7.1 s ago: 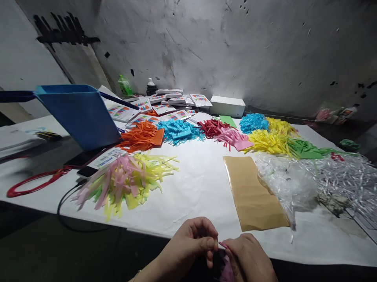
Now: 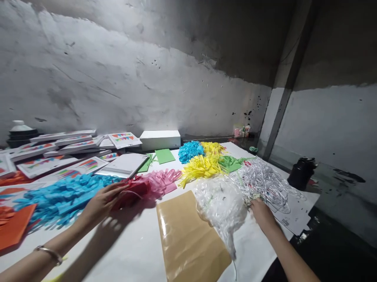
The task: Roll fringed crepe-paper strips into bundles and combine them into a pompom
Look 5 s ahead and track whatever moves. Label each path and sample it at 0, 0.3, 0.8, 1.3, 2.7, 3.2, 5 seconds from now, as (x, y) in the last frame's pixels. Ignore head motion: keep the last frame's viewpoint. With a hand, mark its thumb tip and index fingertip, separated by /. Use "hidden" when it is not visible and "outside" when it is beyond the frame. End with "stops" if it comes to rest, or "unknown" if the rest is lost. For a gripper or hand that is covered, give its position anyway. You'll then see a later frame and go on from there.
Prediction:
stack of red fringed paper: (131, 193) (115, 187) (83, 235) outside outside outside outside
stack of pink fringed paper: (162, 183) (162, 183) (162, 183) hidden (172, 174) stops
left hand: (125, 188)/(129, 190) (95, 179)/(103, 171) (70, 206)/(77, 185) outside outside outside outside
right hand: (251, 205)/(251, 207) (253, 205)/(254, 210) (156, 240)/(151, 227) unknown

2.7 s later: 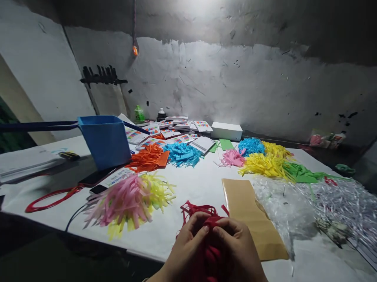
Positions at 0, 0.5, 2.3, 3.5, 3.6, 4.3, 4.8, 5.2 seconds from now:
stack of red fringed paper: (206, 235) (203, 235) (191, 223) (216, 159) stops
red fringed paper strip: hidden hidden (243, 210) (251, 219) (243, 225) (224, 253) (226, 252) (230, 251)
left hand: (210, 225)/(212, 219) (210, 230)/(212, 222) (180, 193)/(179, 194) (243, 227)/(258, 209) (241, 214)/(252, 216) (217, 211)/(218, 206) (227, 203)/(228, 225) (225, 203)/(239, 232)
right hand: (213, 230)/(212, 231) (220, 240)/(213, 238) (266, 202)/(261, 200) unknown

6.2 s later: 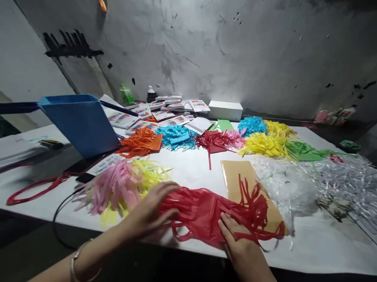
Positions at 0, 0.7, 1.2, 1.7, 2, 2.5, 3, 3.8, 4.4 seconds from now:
red fringed paper strip: (209, 215) (216, 220) (214, 216) (210, 212) (213, 215) (211, 220) (213, 221) (214, 225) (208, 223)
left hand: (178, 210)/(183, 193) (206, 233)/(213, 234) (198, 210)/(197, 220) (199, 205)/(199, 209) (210, 219)/(211, 219) (198, 211)/(197, 218) (207, 216)/(207, 211) (200, 216)/(200, 218) (207, 222)/(204, 224)
right hand: (228, 234)/(218, 221) (246, 246)/(245, 229) (228, 217)/(227, 227) (220, 220)/(214, 218) (218, 221)/(213, 219) (230, 217)/(226, 225) (218, 218)/(213, 223) (228, 221)/(223, 222) (214, 222)/(209, 227)

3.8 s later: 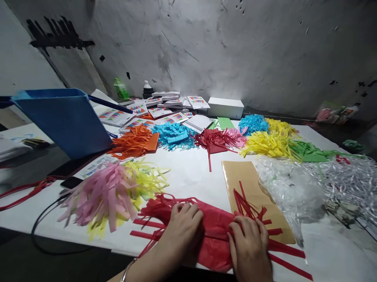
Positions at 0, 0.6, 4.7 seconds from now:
red fringed paper strip: (215, 235) (209, 233) outside
left hand: (200, 223)/(200, 226) (207, 231)/(204, 234) outside/(336, 277)
right hand: (231, 231)/(225, 232) (215, 233)/(209, 239) outside

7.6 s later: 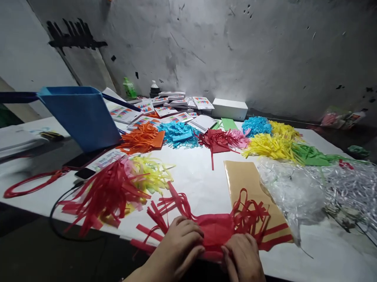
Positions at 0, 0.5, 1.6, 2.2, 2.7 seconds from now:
red fringed paper strip: (215, 233) (222, 225) (212, 245) (209, 251) (208, 249)
left hand: (200, 241)/(203, 247) (201, 215)/(199, 224) (197, 244)/(198, 254) (201, 251)/(201, 256) (201, 242)/(200, 250)
right hand: (229, 246)/(225, 250) (249, 217)/(248, 205) unknown

